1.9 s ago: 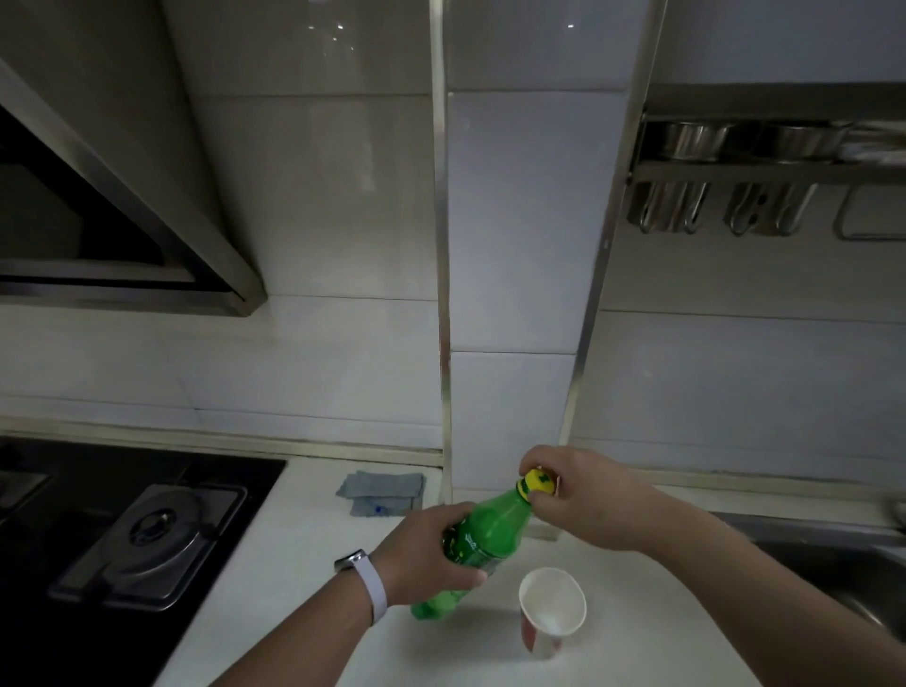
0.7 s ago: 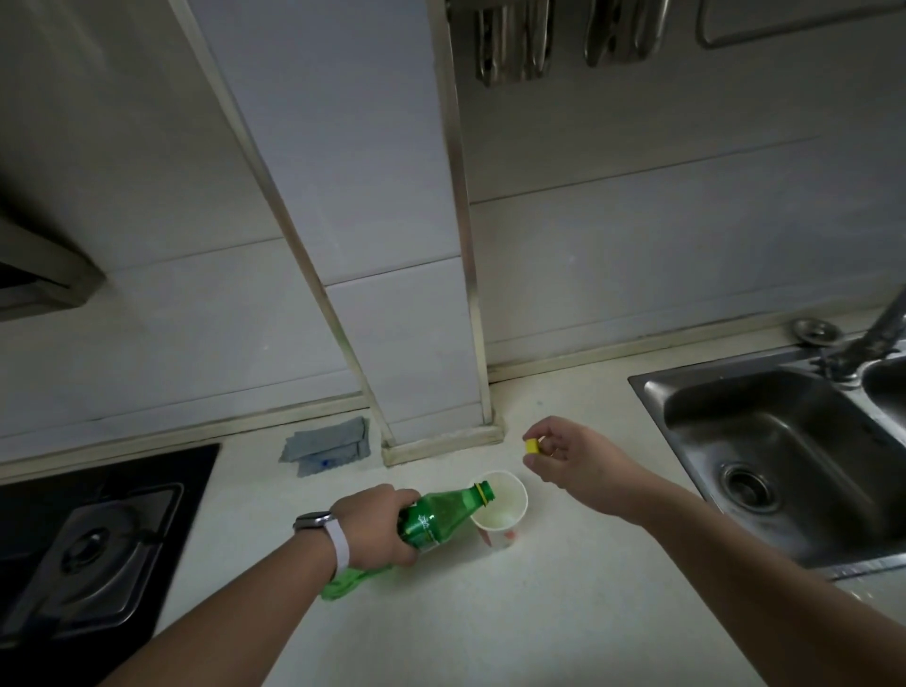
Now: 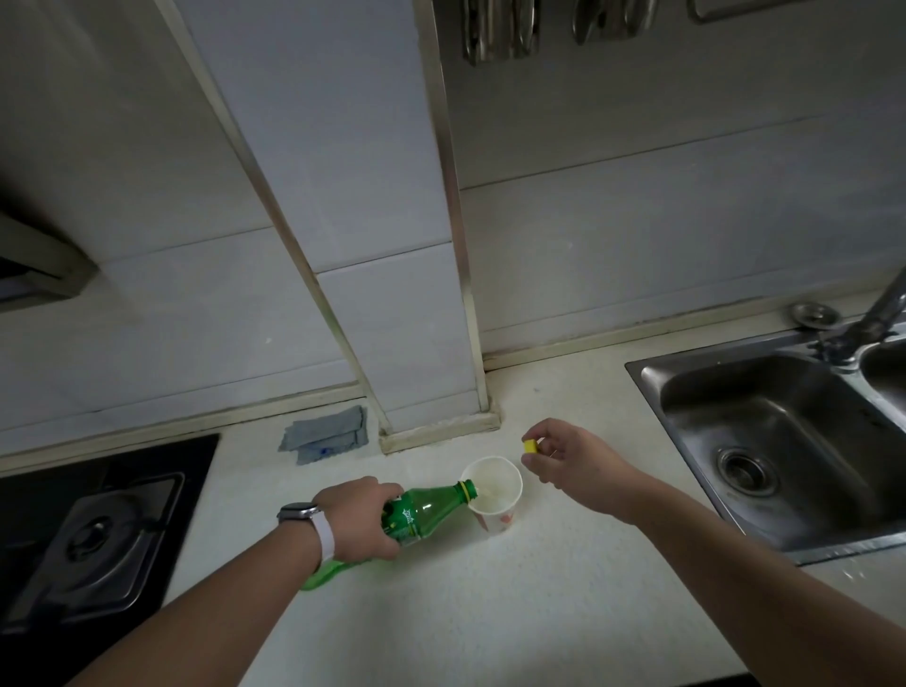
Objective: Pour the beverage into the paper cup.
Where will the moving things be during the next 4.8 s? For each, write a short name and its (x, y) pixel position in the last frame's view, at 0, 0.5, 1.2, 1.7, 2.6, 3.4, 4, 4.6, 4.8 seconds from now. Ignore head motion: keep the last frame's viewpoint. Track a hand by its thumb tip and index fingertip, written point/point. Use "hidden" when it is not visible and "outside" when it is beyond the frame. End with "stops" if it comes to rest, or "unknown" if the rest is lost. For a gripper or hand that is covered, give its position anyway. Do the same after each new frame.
green plastic soda bottle: (398, 524) (392, 524) (392, 518) (397, 512) (404, 492) (364, 500) (324, 518) (312, 522) (317, 523)
yellow bottle cap: (529, 446) (537, 460) (549, 476) (558, 470) (509, 438) (378, 429) (324, 465) (327, 465) (340, 468)
left hand: (400, 548)/(402, 509) (395, 545)/(398, 503) (398, 541)/(400, 489) (404, 538)/(408, 480) (420, 519)/(416, 467) (378, 533)/(370, 465) (331, 551)/(333, 486) (317, 555)/(323, 478) (323, 554)/(326, 479)
right hand: (523, 453)/(522, 443) (531, 466)/(528, 457) (544, 484)/(542, 474) (552, 475)/(551, 465) (504, 446)/(503, 429) (380, 442)/(365, 417) (280, 476)/(314, 433) (325, 502)/(304, 444) (331, 477)/(332, 458)

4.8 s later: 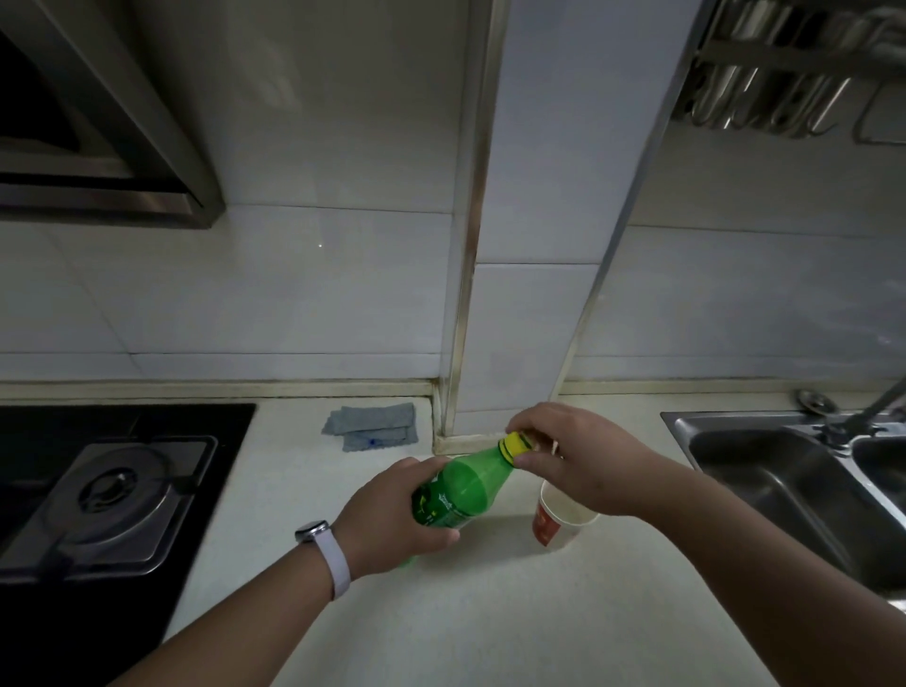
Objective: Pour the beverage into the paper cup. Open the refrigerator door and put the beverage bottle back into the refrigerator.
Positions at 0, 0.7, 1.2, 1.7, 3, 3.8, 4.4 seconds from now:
green plastic soda bottle: (452, 500) (452, 518) (487, 503) (547, 469) (452, 531) hidden hidden
yellow bottle cap: (517, 445) (522, 470) (567, 441) (606, 414) (380, 427) hidden hidden
left hand: (461, 531)/(460, 458) (466, 550)/(467, 488) (506, 531)/(497, 474) (563, 494)/(544, 445) (511, 545)/(465, 511) unknown
right hand: (512, 452)/(504, 434) (508, 484)/(497, 460) (535, 428)/(559, 451) (600, 414)/(600, 419) (489, 534)/(462, 565) unknown

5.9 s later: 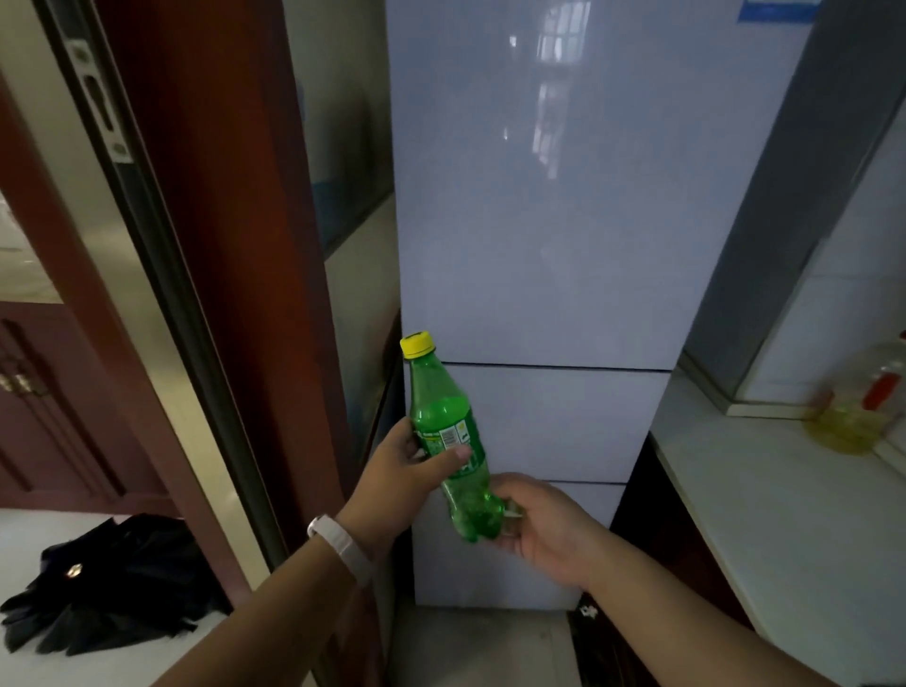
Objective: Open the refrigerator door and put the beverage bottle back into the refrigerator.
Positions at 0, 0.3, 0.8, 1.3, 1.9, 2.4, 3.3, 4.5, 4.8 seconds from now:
green plastic soda bottle: (450, 441) (423, 388) (417, 338) (409, 318) (398, 330) (378, 387) (803, 555) (824, 421) (680, 357)
yellow bottle cap: (416, 344) (386, 300) (389, 257) (384, 245) (370, 250) (346, 284) (871, 413) (889, 291) (704, 240)
white upper refrigerator door: (566, 184) (566, 184) (566, 184) (549, 172) (545, 190) (596, 184) (855, 269) outside (873, 237)
left hand: (469, 454)/(452, 424) (435, 405)/(424, 379) (434, 350)/(415, 325) (429, 322)/(402, 307) (414, 346)/(391, 322) (418, 403)/(382, 373) (812, 571)/(790, 524) (833, 444)/(824, 404) (705, 377)/(680, 344)
right hand: (487, 490)/(469, 487) (464, 432)/(447, 433) (442, 348)/(439, 331) (393, 275)/(401, 272) (392, 301)/(400, 297) (437, 376)/(446, 368) outside/(892, 539) outside (731, 405)/(720, 371)

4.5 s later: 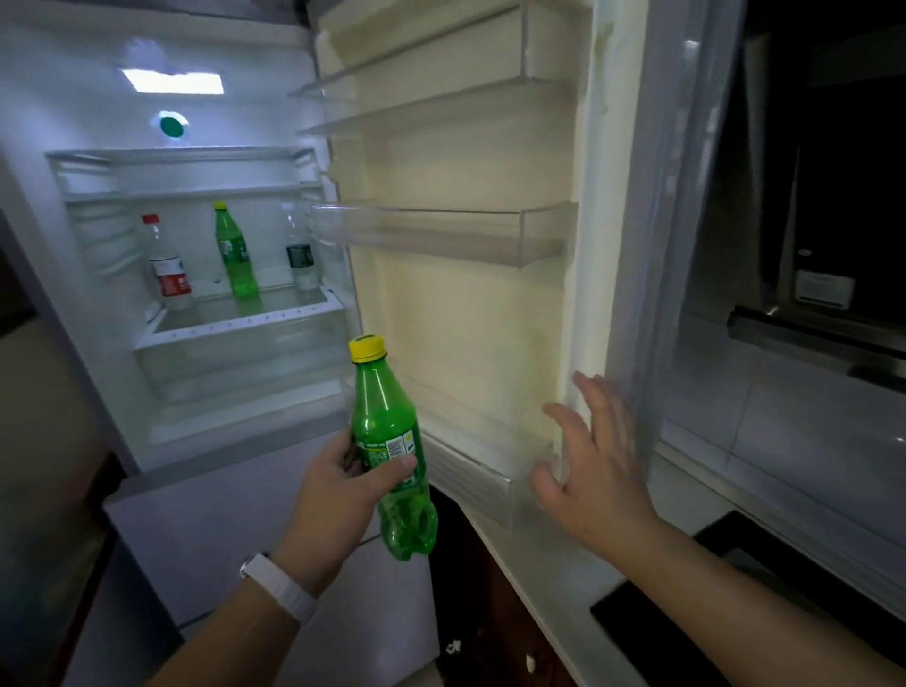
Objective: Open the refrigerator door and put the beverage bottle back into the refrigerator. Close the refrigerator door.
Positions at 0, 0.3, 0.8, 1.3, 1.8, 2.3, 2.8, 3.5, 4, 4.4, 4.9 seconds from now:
green plastic soda bottle: (391, 452) (284, 433) (161, 382) (191, 299) (195, 268) (195, 264) (203, 260) stops
yellow bottle cap: (367, 347) (242, 333) (89, 290) (147, 227) (169, 213) (178, 223) (188, 210) stops
white upper refrigerator door: (503, 262) (530, 255) stops
left hand: (408, 465)/(399, 433) (306, 444)/(296, 415) (169, 388)/(163, 370) (200, 302)/(192, 289) (207, 277)/(196, 260) (208, 273)/(200, 261) (214, 261)/(207, 254) (204, 271)/(190, 256) (189, 332)/(182, 323) (178, 371)/(164, 357) (164, 474)/(154, 456)
right hand: (541, 463)/(543, 410) (337, 459)/(339, 426) (183, 449)/(198, 426) (213, 349)/(223, 332) (216, 313)/(214, 299) (209, 302)/(203, 291) (211, 300)/(210, 292) (227, 288)/(231, 289) (228, 321)/(234, 317) (230, 353)/(237, 343) (245, 456)/(262, 443)

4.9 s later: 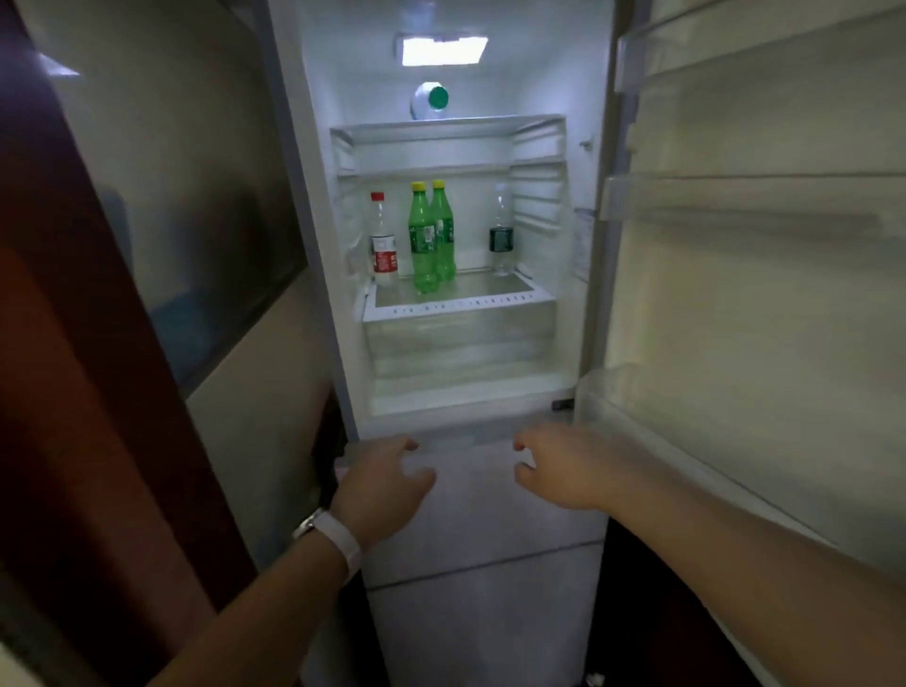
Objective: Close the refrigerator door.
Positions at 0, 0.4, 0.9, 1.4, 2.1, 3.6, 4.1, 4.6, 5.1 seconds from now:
white upper refrigerator door: (764, 262) (764, 262) outside outside outside (478, 303) (464, 260) (465, 264) (489, 266)
left hand: (433, 464)/(414, 439) (556, 572)/(536, 528) outside/(868, 663) outside outside (396, 450)/(306, 415) (382, 380)/(314, 355) (379, 373)/(324, 348) (418, 503)/(397, 474)
right hand: (512, 461)/(518, 445) (686, 561)/(678, 537) outside outside outside (444, 441)/(427, 382) (432, 393)/(405, 358) (431, 391)/(405, 357) (480, 457)/(487, 456)

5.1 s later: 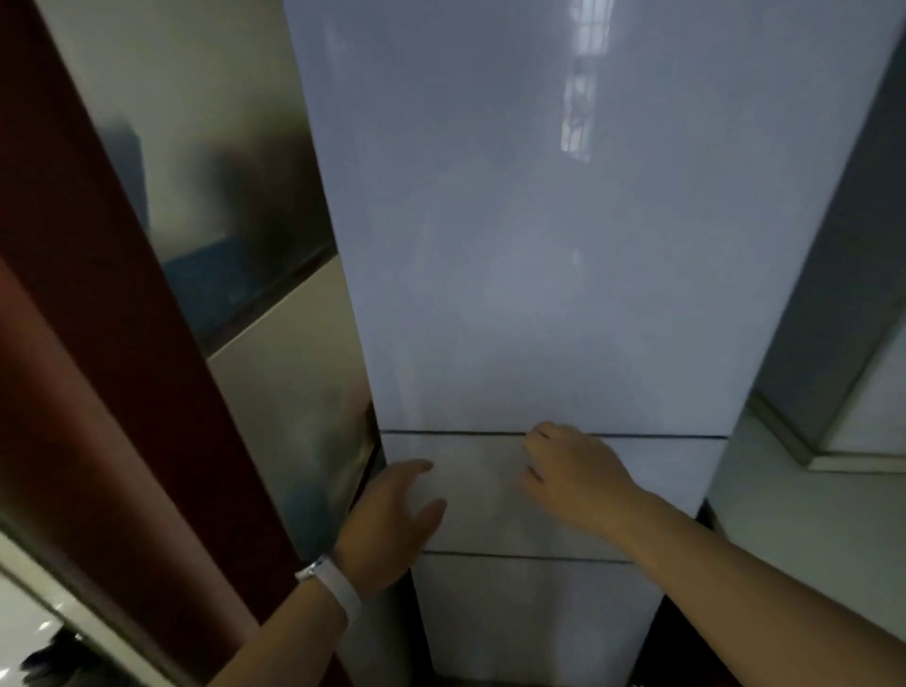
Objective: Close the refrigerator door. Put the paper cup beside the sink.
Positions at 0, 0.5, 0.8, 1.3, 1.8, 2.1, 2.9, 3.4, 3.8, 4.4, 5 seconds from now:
left hand: (445, 499)/(430, 460) outside/(601, 678) outside unknown
right hand: (525, 461)/(536, 459) outside outside unknown

